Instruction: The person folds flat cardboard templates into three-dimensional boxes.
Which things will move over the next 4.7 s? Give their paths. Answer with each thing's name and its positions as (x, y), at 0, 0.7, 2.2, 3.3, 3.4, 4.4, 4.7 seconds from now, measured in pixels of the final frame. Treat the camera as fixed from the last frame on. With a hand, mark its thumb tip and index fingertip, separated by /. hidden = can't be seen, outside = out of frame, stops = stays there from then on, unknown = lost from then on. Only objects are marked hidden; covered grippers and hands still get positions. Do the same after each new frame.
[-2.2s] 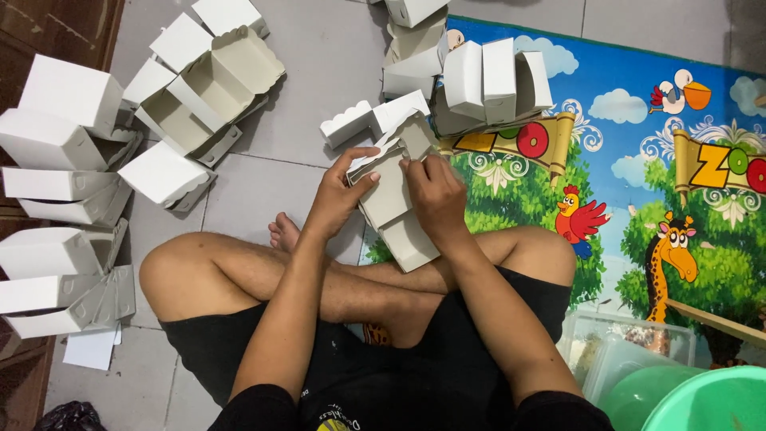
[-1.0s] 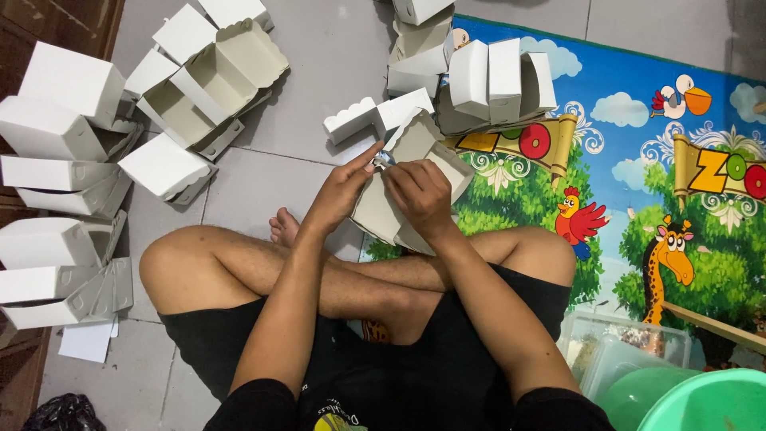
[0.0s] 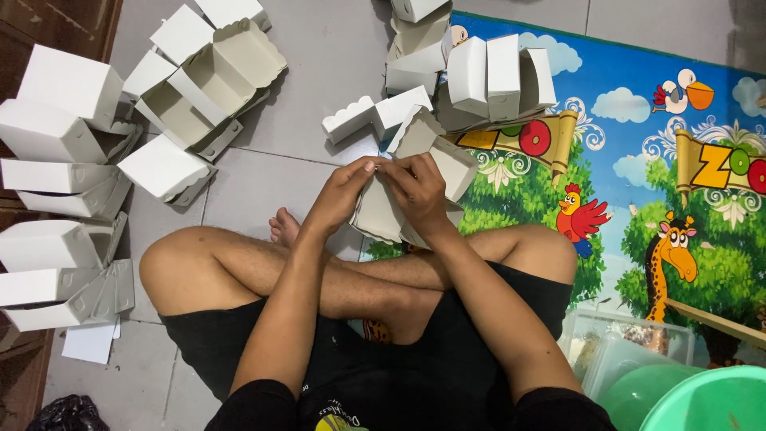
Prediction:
stack of nested white cardboard boxes: (388, 212) (385, 203) (377, 223) (384, 221) (381, 222) (387, 220) (389, 219)
white cardboard clamshell box: (438, 153) (438, 153) (417, 161) (386, 219) (383, 220) (392, 218) (394, 218)
left hand: (369, 164)/(390, 164) (333, 143)/(331, 131) (355, 173)/(358, 175) (349, 162)/(358, 157) (344, 161)/(357, 153) (353, 162)/(366, 157) (364, 163)/(369, 153)
right hand: (386, 167)/(383, 166) (405, 171)/(409, 183) (428, 137)/(431, 137) (412, 178)/(418, 169) (408, 180)/(413, 171) (408, 170)/(404, 171) (412, 172)/(405, 170)

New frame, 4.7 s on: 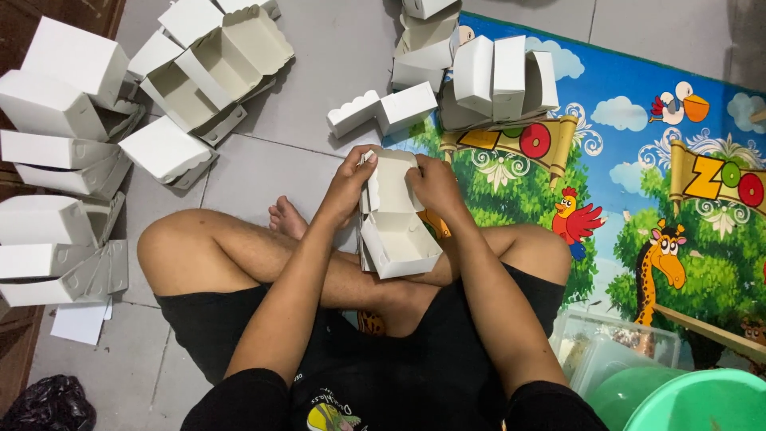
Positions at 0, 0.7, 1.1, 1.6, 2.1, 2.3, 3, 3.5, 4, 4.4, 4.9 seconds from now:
stack of nested white cardboard boxes: (393, 215) (394, 216) (396, 217) (390, 217) (385, 212) (386, 211) (379, 200) (353, 175) (342, 165) (348, 165) (349, 165)
left hand: (371, 157)/(376, 148) (367, 158)/(376, 150) (365, 163)/(378, 143) (360, 168)/(366, 149) (362, 166)/(368, 159) (363, 163)/(369, 160) (346, 157)/(343, 155) (315, 140)/(325, 142) (284, 142)/(290, 137) stops
right hand: (417, 170)/(410, 167) (420, 168)/(412, 169) (421, 159)/(416, 176) (415, 161)/(419, 173) (415, 162)/(420, 172) (417, 160)/(418, 167) (389, 239)/(391, 224) (397, 233)/(415, 131) (364, 212)/(427, 159) (359, 211)/(394, 151) (375, 211)/(408, 131)

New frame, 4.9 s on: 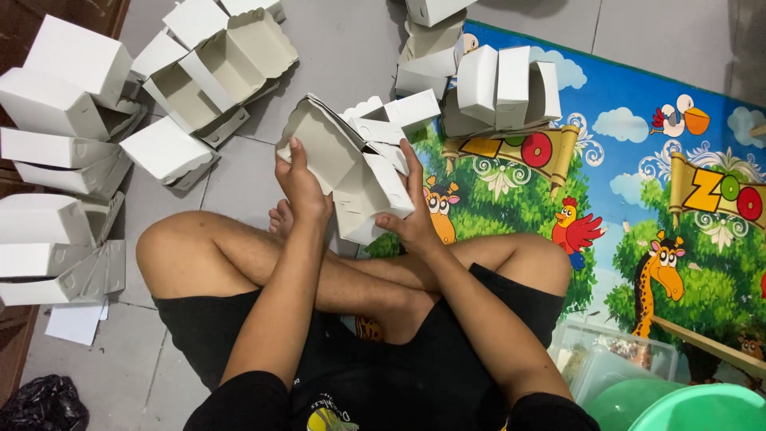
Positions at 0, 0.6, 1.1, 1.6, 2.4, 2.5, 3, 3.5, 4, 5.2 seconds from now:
stack of nested white cardboard boxes: (349, 169) (348, 175) (372, 214) (368, 209) (371, 214) (371, 217) (381, 225) (386, 221) (389, 208) (400, 208)
white cardboard clamshell box: (394, 113) (394, 113) (384, 121) (392, 119) (364, 206) (357, 209) (370, 228) (377, 223) (386, 210) hidden
left hand: (289, 143)/(292, 138) (307, 133)/(313, 129) (360, 166)/(364, 146) (338, 160)/(347, 156) (345, 151)/(356, 148) (348, 150)/(363, 146) (360, 154)/(376, 152) (352, 147)/(376, 152) (361, 172)/(372, 148) (373, 166)/(380, 148)
right hand: (376, 216)/(409, 137) (411, 177)/(389, 178) (413, 152)/(409, 106) (410, 158)/(426, 126) (370, 236)/(364, 219) (369, 240)/(361, 227) (403, 176)/(393, 171) (397, 164)/(395, 167) (407, 173)/(424, 155) (416, 162)/(418, 159)

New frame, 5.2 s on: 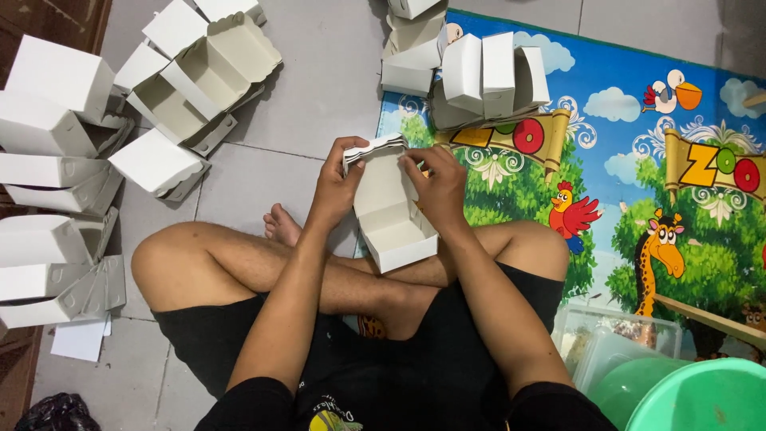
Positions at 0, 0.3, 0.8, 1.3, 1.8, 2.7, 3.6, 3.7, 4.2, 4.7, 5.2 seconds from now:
stack of nested white cardboard boxes: (391, 205) (395, 206) (397, 207) (393, 214) (390, 210) (381, 198) (379, 209) (377, 211) (376, 223) stops
white cardboard clamshell box: (414, 7) (414, 7) (414, 7) (414, 7) (414, 7) outside (383, 200) (381, 203) (384, 208) (393, 215) (402, 218)
left hand: (362, 164)/(367, 145) (365, 166)/(372, 148) (370, 163)/(375, 148) (369, 163)/(373, 152) (368, 165)/(353, 140) (351, 158)/(358, 140) (346, 156)/(346, 143) (342, 157)/(345, 143) (352, 162)/(359, 147) (341, 148)/(359, 145) (336, 145)/(359, 144)
right hand: (405, 157)/(406, 154) (408, 159)/(407, 150) (402, 158)/(399, 158) (400, 162)/(390, 151) (400, 156)/(394, 149) (419, 17)/(421, 11) (388, 240)/(393, 238) (389, 242)/(394, 242) (373, 242)/(375, 244) (401, 180)/(419, 154) (419, 179)/(425, 189)

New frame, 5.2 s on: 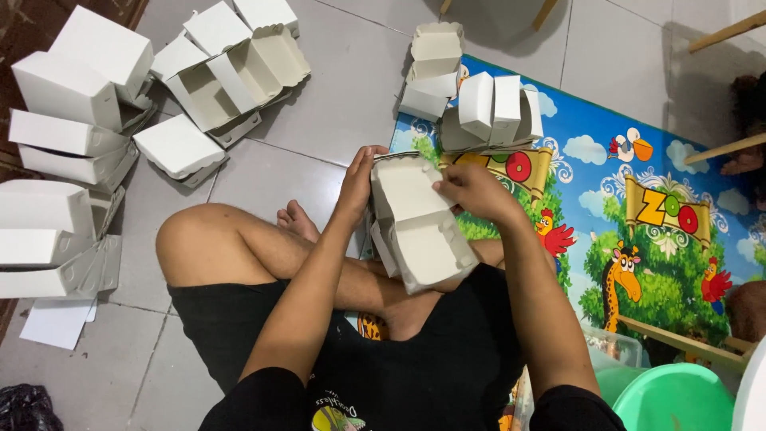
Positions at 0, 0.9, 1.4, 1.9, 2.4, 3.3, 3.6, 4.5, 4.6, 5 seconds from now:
stack of nested white cardboard boxes: (401, 220) (413, 220) (415, 224) (409, 229) (410, 229) (413, 220) (414, 231) (548, 191) (537, 185) (488, 176)
left hand: (371, 149)/(389, 152) (417, 183)/(396, 160) (387, 156)/(395, 158) (388, 161)/(402, 158) (385, 163)/(401, 156) (385, 175)/(400, 157) (401, 183)/(409, 168) (404, 167)/(406, 171) (403, 168)/(404, 173) (399, 170)/(398, 175)
right hand: (441, 186)/(444, 196) (423, 184)/(441, 171) (396, 189)/(397, 194) (393, 192)/(398, 197) (389, 187)/(397, 193) (424, 183)/(438, 157) (419, 178)/(431, 193) (522, 161)/(517, 167) (500, 157)/(500, 163) (444, 159)/(446, 162)

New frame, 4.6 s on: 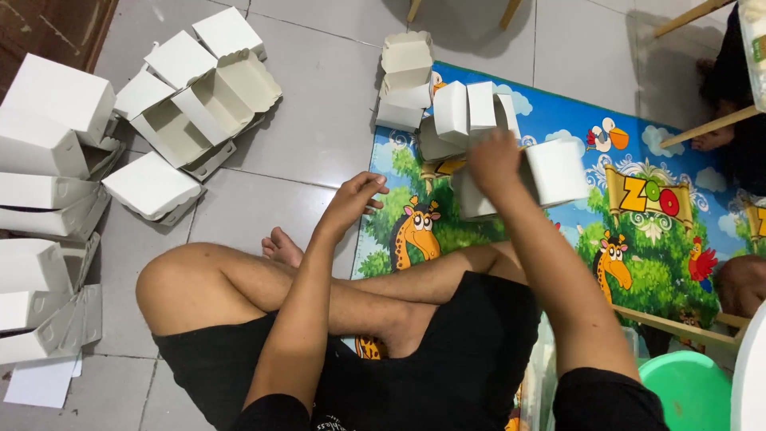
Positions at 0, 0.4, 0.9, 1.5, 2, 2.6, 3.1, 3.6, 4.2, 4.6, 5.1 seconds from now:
stack of nested white cardboard boxes: (522, 180) (472, 175) (474, 168) (477, 174) stops
small stack of white cardboard boxes: (405, 80) (405, 80) (405, 80) (406, 75) (369, 159) (382, 228) (392, 220) (395, 213) (368, 222) (386, 226) (393, 226)
white cardboard clamshell box: hidden hidden hidden hidden hidden (393, 217) (399, 202) (396, 208) (415, 220) (388, 226) (393, 226)
left hand: (383, 180)/(385, 183) (379, 181)/(381, 186) (382, 183)/(383, 186) (361, 178)/(366, 181) (344, 174)/(345, 172) (340, 176)/(337, 181) (351, 166)/(351, 174) (371, 195)/(374, 171) (361, 177)/(365, 168) (360, 159)/(364, 161) (386, 187)/(375, 164)
right hand: (482, 155)/(483, 161) (427, 162)/(429, 164) (435, 158)/(438, 159) (403, 117)/(407, 91) (386, 186)/(384, 184) (419, 237)/(406, 229) (408, 247)/(397, 244) (415, 186)/(432, 169) (424, 186)/(419, 187) (412, 188)/(418, 213) (416, 190)/(416, 212)

